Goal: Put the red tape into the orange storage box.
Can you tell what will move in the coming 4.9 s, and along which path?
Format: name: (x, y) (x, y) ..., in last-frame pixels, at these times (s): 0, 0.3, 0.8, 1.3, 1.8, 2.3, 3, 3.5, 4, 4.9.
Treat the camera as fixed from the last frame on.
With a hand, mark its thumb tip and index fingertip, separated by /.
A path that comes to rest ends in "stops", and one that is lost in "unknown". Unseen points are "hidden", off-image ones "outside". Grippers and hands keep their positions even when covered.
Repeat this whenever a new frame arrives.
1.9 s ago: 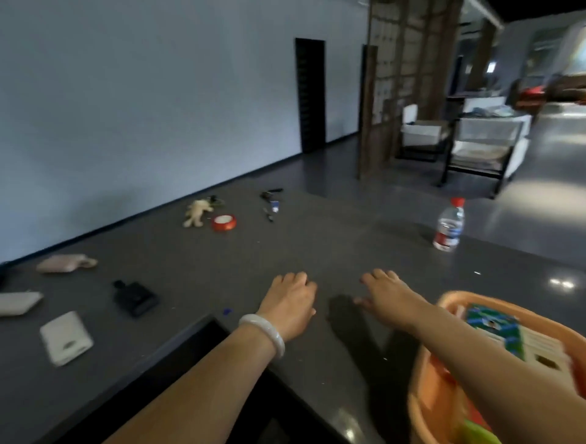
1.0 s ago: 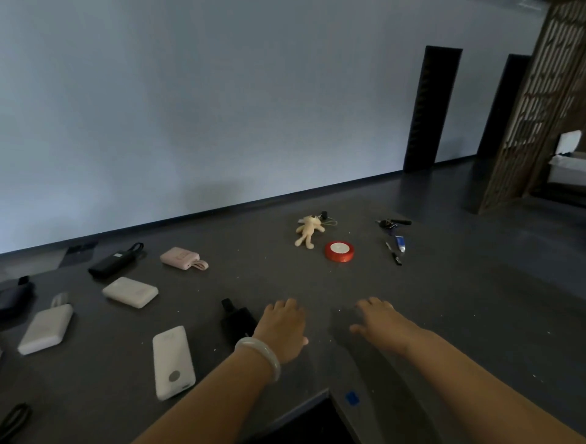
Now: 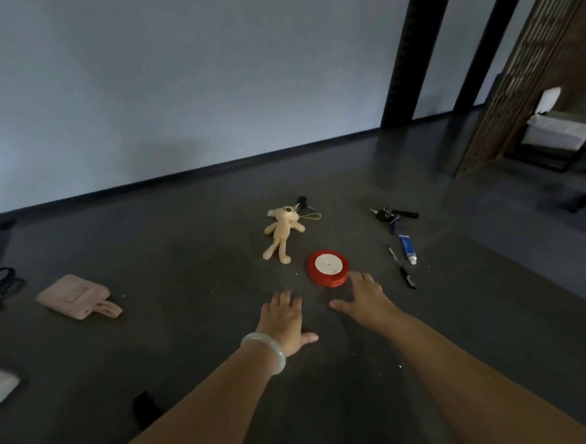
red tape roll: (328, 267) (327, 267) (351, 307) (527, 416) hidden hidden hidden hidden hidden hidden
left hand: (317, 333)/(298, 293) (322, 326)/(301, 285) (314, 324)/(293, 290) (480, 437)/(464, 397) unknown
right hand: (330, 304)/(348, 270) (310, 285)/(335, 246) (331, 322)/(362, 285) (501, 439)/(560, 387) unknown

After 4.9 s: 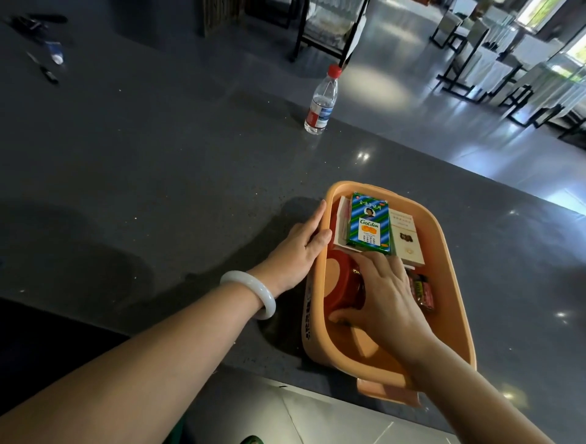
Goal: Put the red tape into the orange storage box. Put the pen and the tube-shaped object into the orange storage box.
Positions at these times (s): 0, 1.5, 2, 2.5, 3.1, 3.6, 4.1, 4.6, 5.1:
black and clear pen: (43, 69) (43, 69) (43, 69) (43, 69) (43, 69) (43, 69) (47, 67) (63, 114) (85, 105)
blue tube with white cap: (55, 52) (55, 52) (55, 52) (55, 52) (55, 52) (55, 52) (51, 65) (61, 90) (115, 81)
left hand: (328, 226)/(324, 196) (242, 212)/(235, 193) (35, 183)/(22, 152) outside outside (14, 91)/outside (16, 96)/outside (41, 101)/(34, 97) (82, 112)/(80, 107)
right hand: (328, 309)/(349, 243) (272, 219)/(281, 185) (93, 187)/(108, 144) outside/(23, 99) (20, 85)/(50, 76) (7, 54)/(47, 26) (41, 60)/(50, 56) (42, 88)/(47, 95) (88, 80)/(95, 90)

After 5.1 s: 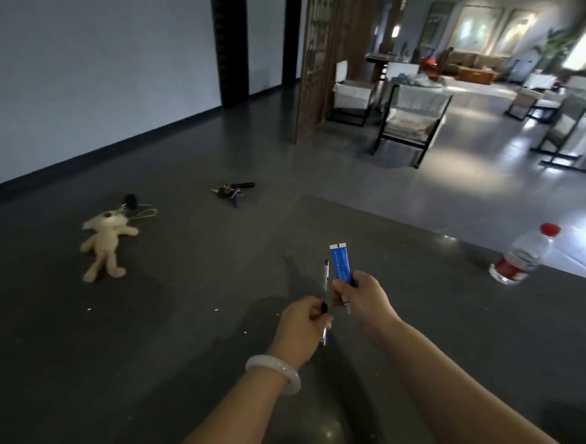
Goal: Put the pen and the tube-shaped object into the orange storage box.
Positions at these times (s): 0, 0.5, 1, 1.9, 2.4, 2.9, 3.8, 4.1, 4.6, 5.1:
black and clear pen: (325, 303) (475, 360) outside outside outside outside outside outside outside hidden
blue tube with white cap: (342, 269) (535, 338) outside outside outside outside hidden hidden outside hidden
left hand: (330, 316)/(332, 314) (506, 393)/(504, 380) outside outside outside outside outside outside outside outside
right hand: (336, 283)/(338, 290) (555, 381)/(548, 371) outside outside outside outside outside outside outside outside

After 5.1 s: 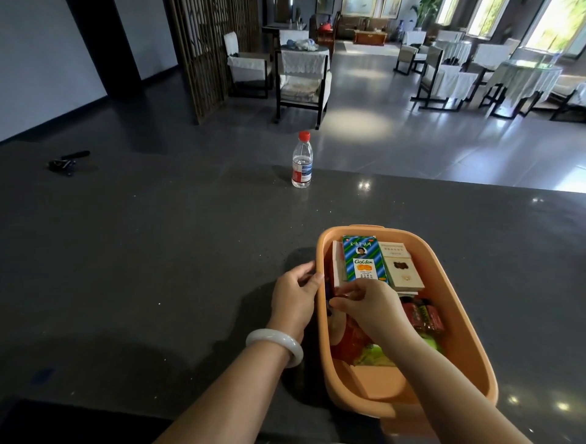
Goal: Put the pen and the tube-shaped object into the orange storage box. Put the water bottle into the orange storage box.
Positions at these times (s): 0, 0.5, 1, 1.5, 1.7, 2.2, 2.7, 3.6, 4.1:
water bottle with red cap: (302, 160) (302, 160) (302, 160) (302, 160) (302, 160) (302, 160) (302, 160) (292, 177) (332, 159)
left hand: (319, 270)/(314, 255) (321, 269)/(314, 255) (319, 270)/(315, 257) (296, 275)/(300, 263) (290, 259)/(289, 248) (268, 224)/(263, 214) (265, 230)/(246, 205) (265, 229)/(246, 207) (265, 238)/(257, 225)
right hand: (330, 296)/(339, 285) (332, 302)/(337, 284) (333, 289)/(336, 279) (321, 267)/(321, 259) (316, 250)/(317, 243) (302, 218)/(306, 204) (288, 198)/(311, 184) (286, 193)/(296, 185) (324, 186)/(333, 167)

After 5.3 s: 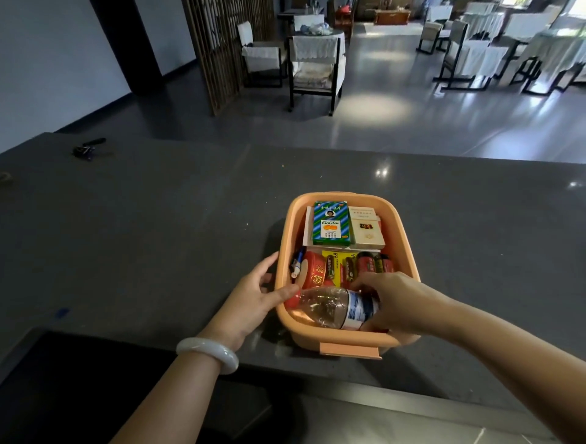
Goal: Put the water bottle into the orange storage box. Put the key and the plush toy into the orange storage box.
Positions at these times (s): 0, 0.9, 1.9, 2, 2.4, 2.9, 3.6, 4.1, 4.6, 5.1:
left hand: (306, 282)/(282, 249) (297, 288)/(277, 249) (297, 288)/(284, 261) (284, 286)/(278, 268) (163, 259)/(158, 246) (6, 287)/outside outside (2, 197)/outside (36, 188)/(19, 182) (38, 189)/(23, 182)
right hand: (351, 324)/(344, 290) (364, 318)/(350, 304) (367, 314)/(357, 306) (355, 290)/(350, 287) (213, 235)/(208, 221) (77, 254)/(83, 240) (34, 195)/(45, 188) (48, 185)/(61, 184) (56, 159)/(66, 138) (72, 161)/(79, 152)

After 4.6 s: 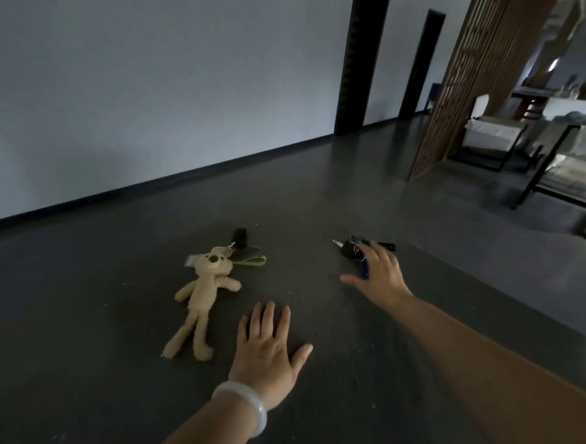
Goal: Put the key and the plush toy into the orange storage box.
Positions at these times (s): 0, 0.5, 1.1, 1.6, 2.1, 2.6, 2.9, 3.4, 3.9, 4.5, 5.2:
bunch of keys with black strap: (355, 250) (349, 265) (324, 301) (317, 301) (327, 378) (342, 423) (346, 420) outside hidden hidden hidden
beige plush bear keychain: (203, 294) (203, 294) (203, 294) (221, 301) outside outside outside outside hidden hidden hidden
left hand: (311, 342)/(287, 303) (310, 338)/(289, 300) (281, 317)/(268, 287) (241, 308)/(236, 286) outside/(262, 443) (288, 436)/(270, 384) outside outside unknown
right hand: (342, 277)/(363, 242) (347, 272)/(357, 257) (329, 311)/(335, 304) (313, 312)/(327, 305) (336, 417)/(345, 400) outside outside outside unknown

